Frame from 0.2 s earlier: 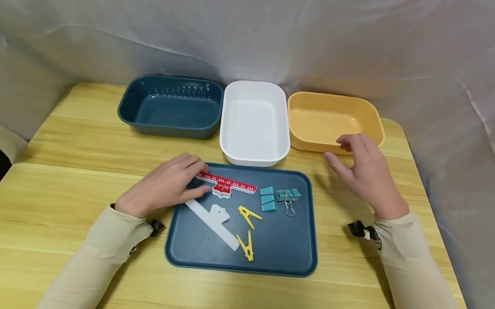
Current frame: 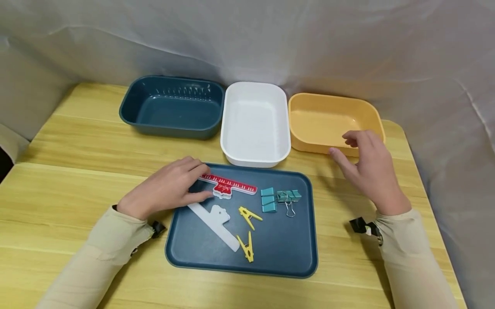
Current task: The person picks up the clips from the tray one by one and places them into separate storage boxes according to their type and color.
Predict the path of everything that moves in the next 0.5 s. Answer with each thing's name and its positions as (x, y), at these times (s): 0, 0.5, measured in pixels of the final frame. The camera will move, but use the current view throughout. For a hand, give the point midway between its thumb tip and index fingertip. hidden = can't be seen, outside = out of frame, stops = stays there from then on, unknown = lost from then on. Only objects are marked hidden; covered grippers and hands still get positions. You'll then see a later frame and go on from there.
right hand: (340, 145) (349, 129)

